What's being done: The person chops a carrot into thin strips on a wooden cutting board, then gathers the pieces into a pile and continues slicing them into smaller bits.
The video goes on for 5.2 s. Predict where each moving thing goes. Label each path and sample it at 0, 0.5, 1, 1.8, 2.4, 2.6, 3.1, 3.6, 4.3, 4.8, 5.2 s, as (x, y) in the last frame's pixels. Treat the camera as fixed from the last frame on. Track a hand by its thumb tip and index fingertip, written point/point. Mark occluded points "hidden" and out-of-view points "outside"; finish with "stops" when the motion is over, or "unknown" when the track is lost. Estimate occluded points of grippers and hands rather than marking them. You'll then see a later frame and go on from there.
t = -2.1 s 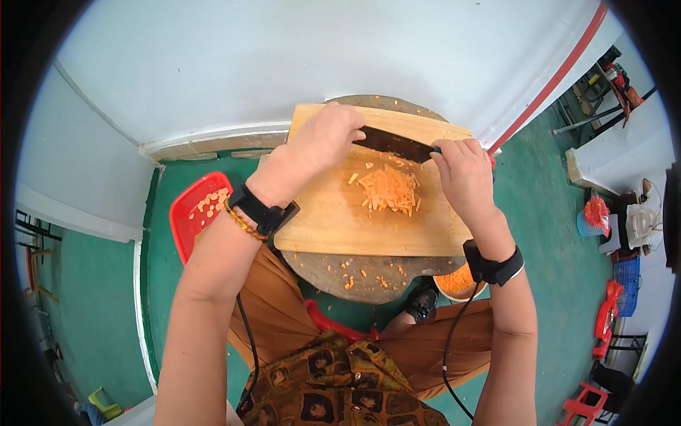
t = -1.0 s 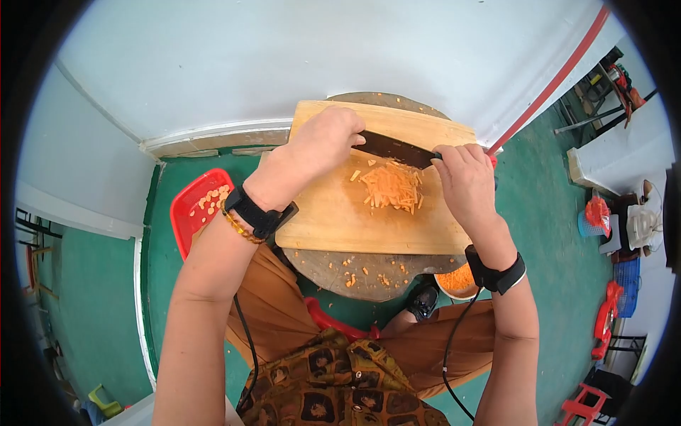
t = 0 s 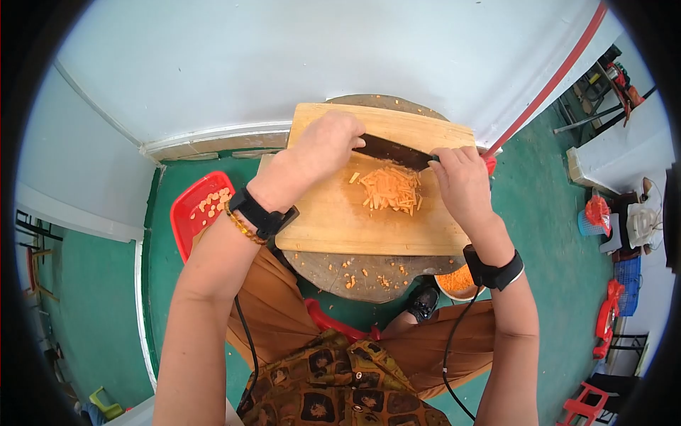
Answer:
right hand: (434, 164)/(437, 157) (430, 160)/(434, 155) (430, 156)/(435, 150) (429, 152)/(434, 148) (430, 150)/(433, 145) (430, 148)/(434, 144) (430, 157)/(434, 150) (435, 163)/(439, 156) stops

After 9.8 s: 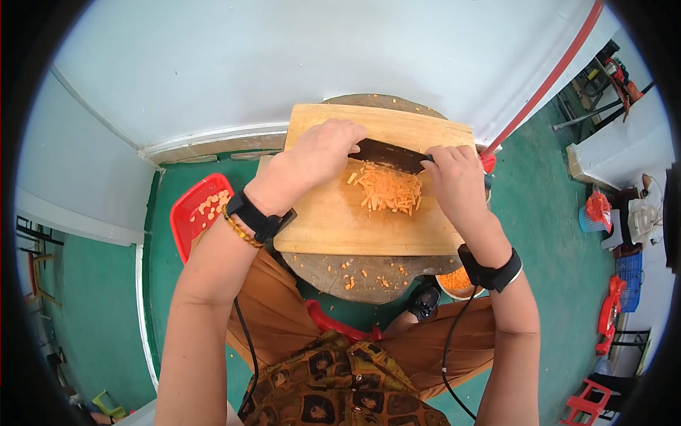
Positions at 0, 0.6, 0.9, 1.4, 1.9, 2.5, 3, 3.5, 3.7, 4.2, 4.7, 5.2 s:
kitchen knife with dark blade: (393, 155) (390, 160) (390, 161) (397, 150) (395, 151) (396, 150) (399, 143) (400, 143) (398, 145) (399, 136) (396, 131) (392, 140)
left hand: (347, 145)/(348, 141) (342, 149)/(346, 146) (343, 148)/(346, 146) (350, 142)/(347, 140) (352, 139)/(356, 139) (351, 137)/(357, 137) (353, 137)/(358, 136) (352, 131)/(356, 131) (351, 136)/(355, 134) (351, 127)/(355, 124) (352, 119)/(350, 117) (349, 131)/(349, 130)
right hand: (426, 163)/(433, 159) (422, 167)/(429, 164) (424, 168)/(430, 162) (429, 161)/(438, 158) (429, 157)/(436, 153) (428, 156)/(435, 151) (431, 153)/(438, 149) (432, 152)/(439, 149) (430, 151)/(435, 149) (431, 145)/(439, 143) (429, 137)/(435, 134) (424, 150)/(429, 145)

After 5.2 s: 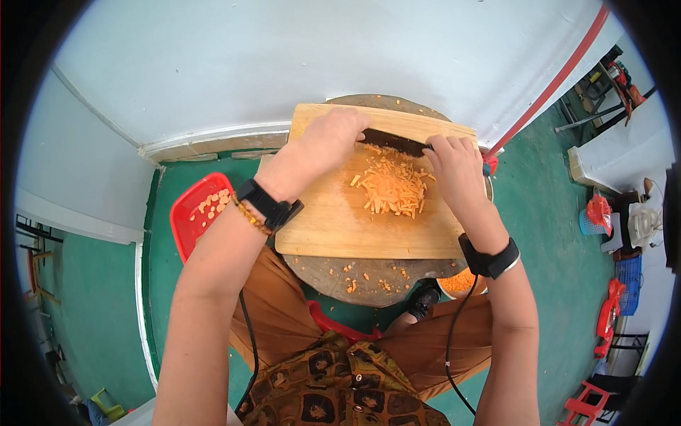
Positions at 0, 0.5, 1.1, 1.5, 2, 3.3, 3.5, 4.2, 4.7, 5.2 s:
kitchen knife with dark blade: (396, 143) (397, 162) (397, 163) (403, 155) (417, 155) (391, 168) stops
left hand: (352, 133)/(353, 131) (351, 152)/(351, 147) (348, 155)/(356, 152) (349, 147)/(360, 144) (368, 145)/(374, 142) (342, 159)/(348, 155) (345, 158)/(348, 153) (342, 158)/(351, 153) stops
right hand: (428, 154)/(434, 148) (432, 168)/(438, 163) (430, 170)/(436, 165) (435, 168)/(442, 163) (451, 162)/(456, 158) (426, 172)/(432, 167) stops

